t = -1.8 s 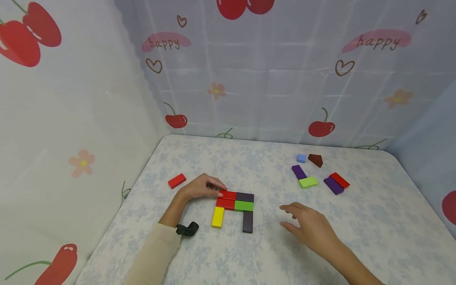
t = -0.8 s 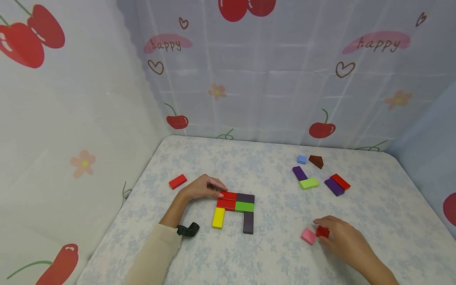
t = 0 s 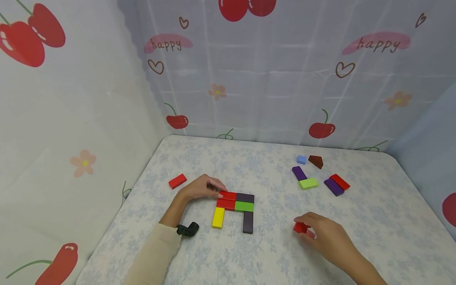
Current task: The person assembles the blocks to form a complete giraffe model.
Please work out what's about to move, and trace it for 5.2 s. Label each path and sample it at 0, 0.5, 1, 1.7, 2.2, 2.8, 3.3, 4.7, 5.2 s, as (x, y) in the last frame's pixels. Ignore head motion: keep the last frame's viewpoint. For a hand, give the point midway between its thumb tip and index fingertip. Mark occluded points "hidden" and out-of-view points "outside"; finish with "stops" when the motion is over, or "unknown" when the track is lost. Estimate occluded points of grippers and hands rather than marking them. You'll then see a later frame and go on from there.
small red square block: (300, 228) (260, 245) (234, 250) (224, 247) (218, 242) (215, 235) stops
right hand: (299, 231) (258, 248) (233, 251) (228, 250) (222, 245) (218, 237) (218, 234) (293, 235) (303, 244)

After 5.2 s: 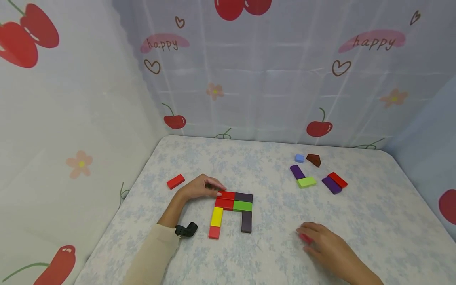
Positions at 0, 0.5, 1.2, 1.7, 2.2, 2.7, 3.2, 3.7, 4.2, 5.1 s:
pink square block: (306, 237) (305, 239) (275, 244) (265, 245) (263, 244) (251, 243) (247, 239) stops
right hand: (302, 243) (301, 242) (271, 246) (261, 248) (269, 245) (257, 245) (253, 241) (253, 240) (253, 240) (285, 195)

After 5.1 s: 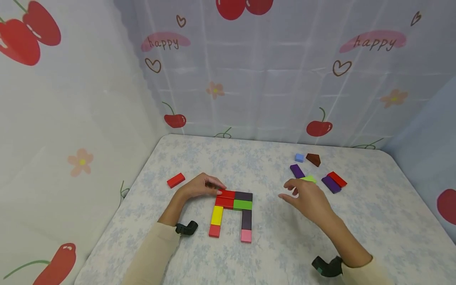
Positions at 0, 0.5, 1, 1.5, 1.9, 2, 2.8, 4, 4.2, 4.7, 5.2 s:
lime green rectangular block: (309, 179) (309, 179) (305, 181) (296, 177) (274, 185) (269, 190) (261, 196) stops
right hand: (285, 194) (304, 178) (306, 183) (297, 180) (277, 189) (271, 194) (265, 200) (263, 200) (263, 200) (263, 200) (284, 183)

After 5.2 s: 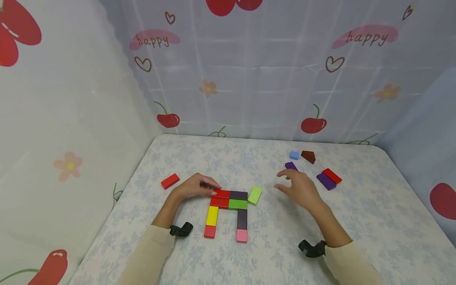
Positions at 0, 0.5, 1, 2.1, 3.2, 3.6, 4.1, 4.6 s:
red rectangular block: (332, 176) (332, 176) (332, 176) (331, 177) (291, 172) (271, 177) (267, 178) (264, 179)
right hand: (279, 182) (320, 168) (341, 175) (334, 179) (293, 173) (273, 179) (270, 178) (268, 178)

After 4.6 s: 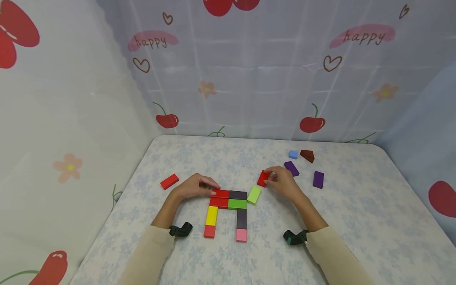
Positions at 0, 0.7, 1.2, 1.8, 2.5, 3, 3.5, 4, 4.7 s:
purple rectangular block: (318, 180) (318, 180) (318, 180) (318, 180) (319, 180) (318, 180) (317, 173) (304, 166) (274, 167)
right hand: (267, 177) (263, 180) (264, 179) (305, 164) (320, 179) (320, 181) (319, 174) (307, 166) (276, 169)

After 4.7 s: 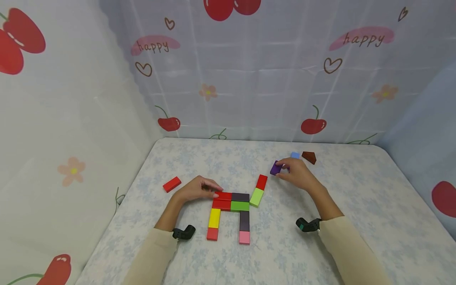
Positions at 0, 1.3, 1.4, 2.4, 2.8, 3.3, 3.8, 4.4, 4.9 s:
purple rectangular block: (276, 169) (265, 169) stops
purple rectangular block: (294, 170) (294, 170) (294, 170) (294, 170) (292, 172) (287, 166) (280, 160) (273, 157) (268, 158)
right hand: (278, 171) (268, 168) (268, 168) (296, 170) (295, 173) (288, 167) (280, 160) (276, 156) (271, 156)

